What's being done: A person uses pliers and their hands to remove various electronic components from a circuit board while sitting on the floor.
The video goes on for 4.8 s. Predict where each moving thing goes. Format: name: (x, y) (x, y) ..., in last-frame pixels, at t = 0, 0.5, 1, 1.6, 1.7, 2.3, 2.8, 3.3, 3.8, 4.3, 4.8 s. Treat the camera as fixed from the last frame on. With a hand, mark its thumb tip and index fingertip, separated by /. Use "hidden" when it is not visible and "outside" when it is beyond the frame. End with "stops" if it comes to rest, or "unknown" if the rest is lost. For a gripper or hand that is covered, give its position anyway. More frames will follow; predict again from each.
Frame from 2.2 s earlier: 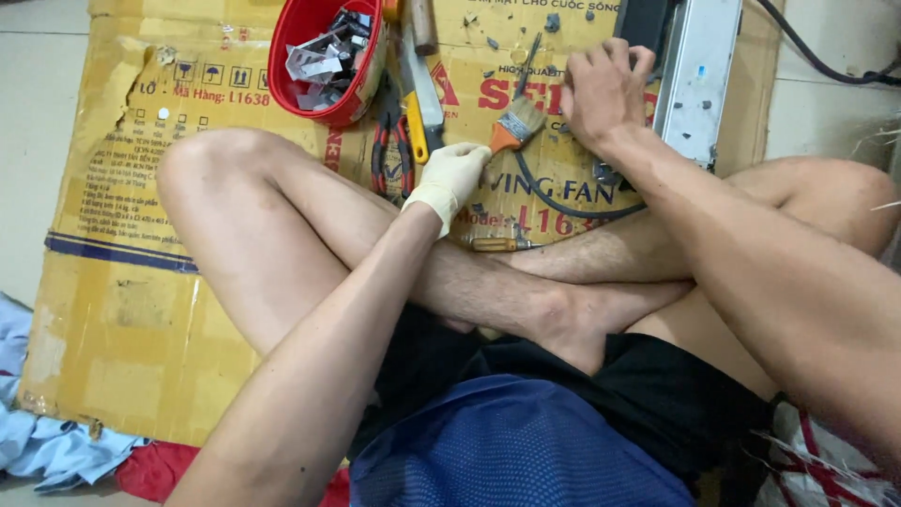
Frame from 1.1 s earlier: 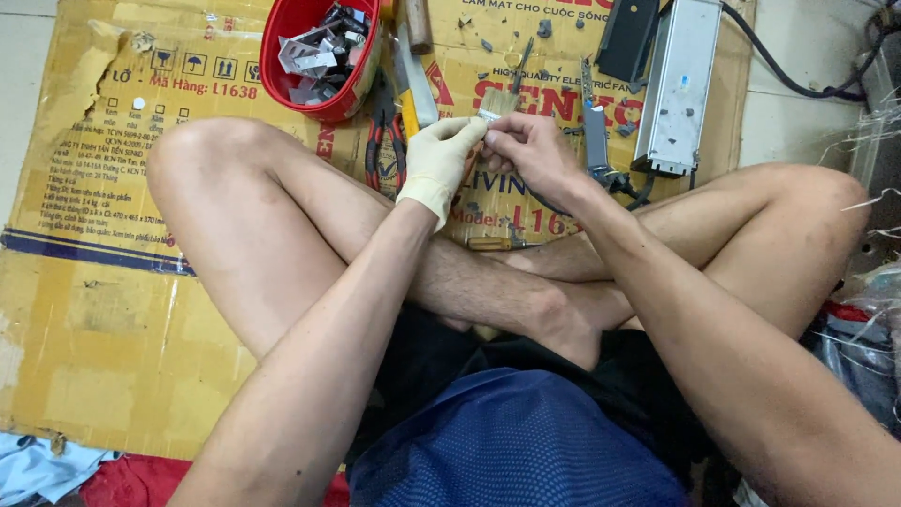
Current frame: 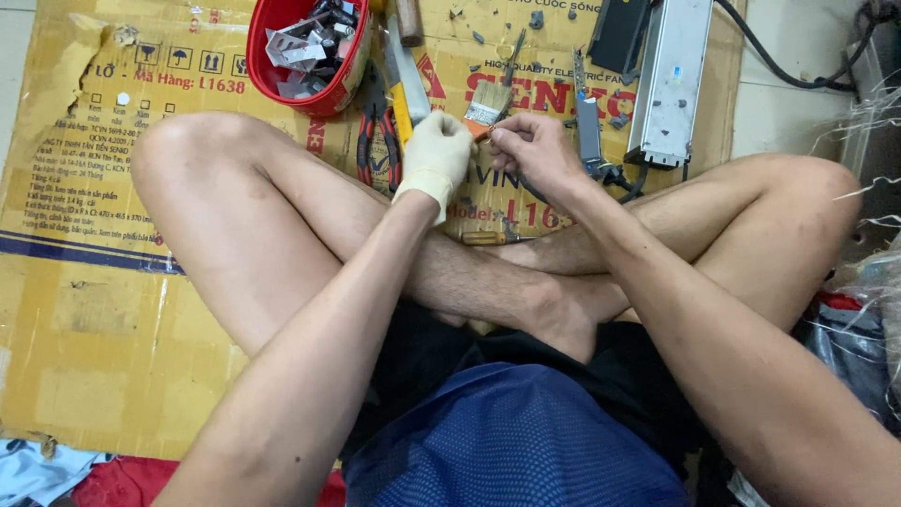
paintbrush with orange handle: (479, 121) (485, 126) (473, 129) (511, 65) (564, 117) (524, 117) (552, 120) (561, 161) (575, 94) (529, 133) (480, 161)
circuit board with grey coating: (588, 130) (588, 130) (589, 123) (554, 212) (553, 209) (552, 210) (545, 213) (541, 214) (536, 211) (546, 211) (556, 210)
left hand: (470, 138)/(474, 138) (464, 129)/(468, 117) (330, 29)/(360, 42) (493, 100)/(498, 87) (538, 131)/(545, 120) (499, 131)/(507, 127) (538, 137)/(540, 134) (545, 161)/(541, 160) (557, 95)/(558, 108) (507, 142)/(511, 135) (452, 148)/(462, 145)
right hand: (498, 133)/(493, 131) (491, 139)/(485, 146) (581, 154)/(608, 96) (540, 181)/(548, 203) (543, 187)/(549, 201) (546, 189)/(559, 215) (544, 192)/(562, 218) (537, 199)/(550, 211) (529, 192)/(539, 202) (530, 199)/(548, 210) (529, 204)/(555, 210)

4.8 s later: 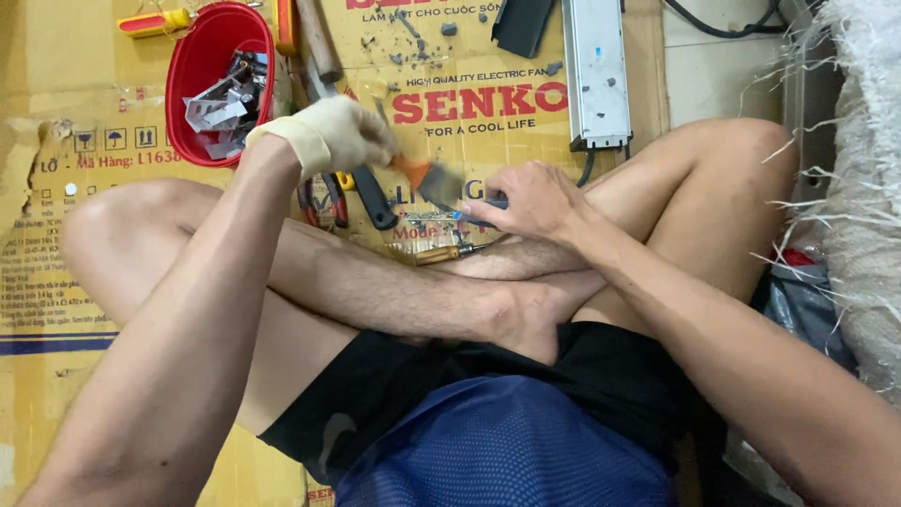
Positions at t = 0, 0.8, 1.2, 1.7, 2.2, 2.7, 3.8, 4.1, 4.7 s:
paintbrush with orange handle: (415, 172) (503, 79) (538, 74) (501, 60) (444, 60) (363, 56) (280, 119) stops
circuit board with grey coating: (489, 210) (486, 205) (493, 202) (495, 199) (485, 210) (485, 161) (466, 110) (458, 126) (453, 141)
left hand: (378, 166)/(390, 160) (481, 97)/(485, 89) (512, 96)/(519, 81) (486, 103)/(486, 82) (420, 106)/(422, 73) (342, 94)/(340, 67) (352, 165)/(350, 165) (382, 173)/(365, 166) (349, 155)/(330, 139)
right hand: (468, 206)/(499, 206) (455, 212)/(496, 208) (476, 209)/(498, 199) (481, 207)/(496, 197) (466, 210)/(494, 208) (486, 174)/(495, 162) (503, 145)/(505, 125) (494, 161)/(500, 141) (489, 164)/(494, 155)

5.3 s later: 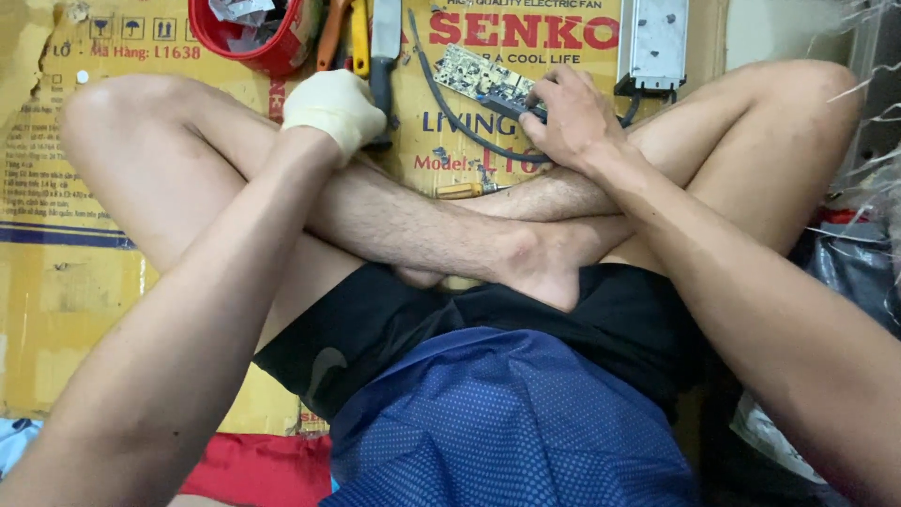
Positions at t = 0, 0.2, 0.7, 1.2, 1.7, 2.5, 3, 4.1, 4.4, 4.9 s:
circuit board with grey coating: (493, 85) (491, 81) (493, 81) (492, 53) (491, 51) (544, 16) (479, 81) (482, 84) (480, 86) (507, 108)
small screwdriver with amber handle: (466, 189) (466, 189) (466, 189) (466, 189) (470, 186) (459, 123) (452, 80) (469, 99) (475, 105) hidden
left hand: (367, 110)/(361, 107) (393, 104)/(376, 104) (383, 67)/(358, 74) (357, 1)/(356, 2) (444, 189)/(446, 175) (425, 114)/(457, 101) (439, 89)/(419, 93) (462, 123)/(462, 114) (471, 118)/(472, 123) (477, 100)/(466, 96)
right hand: (529, 112)/(537, 101) (530, 113)/(538, 100) (531, 112)/(540, 101) (528, 92)/(539, 78) (521, 92)/(537, 83) (554, 56)/(561, 39) (507, 106)/(529, 108) (491, 120)/(524, 80) (491, 119)/(532, 88) (490, 131)/(517, 105)

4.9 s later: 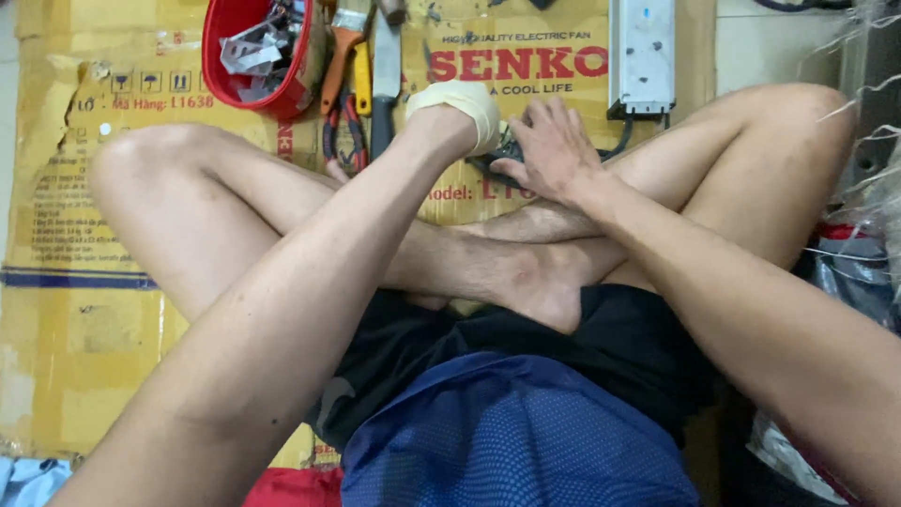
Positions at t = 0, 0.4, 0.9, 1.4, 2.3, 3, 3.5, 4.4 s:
circuit board with grey coating: (507, 141) (499, 142) (476, 135) (474, 134) (469, 123) (470, 123) (483, 130) (484, 125)
left hand: (477, 134)/(467, 130) (477, 149)/(473, 153) (468, 157)/(477, 162) (459, 160)/(462, 156) (462, 157)/(465, 152) (464, 157)/(466, 149) (465, 158)/(470, 151) (479, 160)/(488, 158)
right hand: (492, 161)/(517, 135) (498, 167)/(509, 128) (496, 164)/(510, 127) (490, 161)/(514, 131) (488, 115)/(498, 118) (475, 131)/(495, 118) (515, 88)/(510, 95) (516, 168)/(534, 133)

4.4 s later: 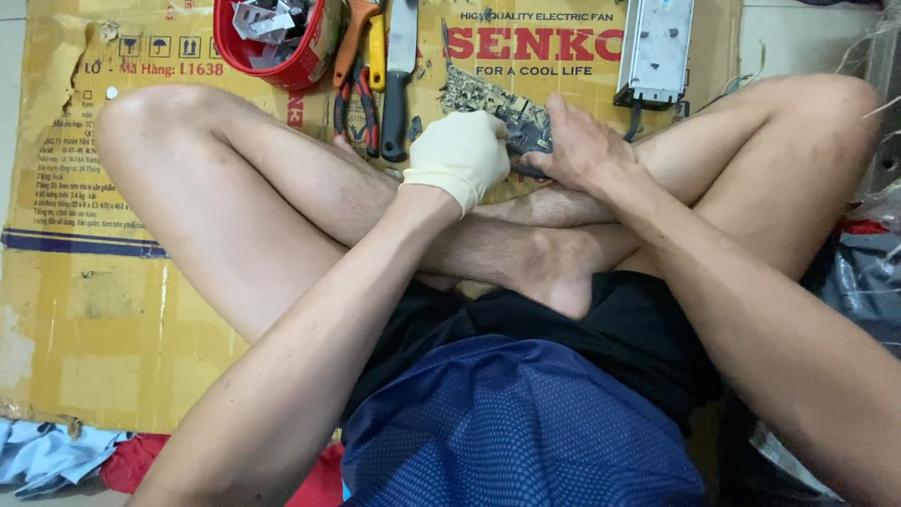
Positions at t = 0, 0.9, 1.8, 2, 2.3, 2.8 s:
circuit board with grey coating: (504, 110) (509, 94) (507, 101) (512, 103) (515, 95) (525, 87)
left hand: (499, 145)/(507, 145) (514, 140)/(521, 135) (517, 152)/(521, 156) (517, 154)/(516, 152) (516, 150)/(520, 149) (515, 133)/(521, 133)

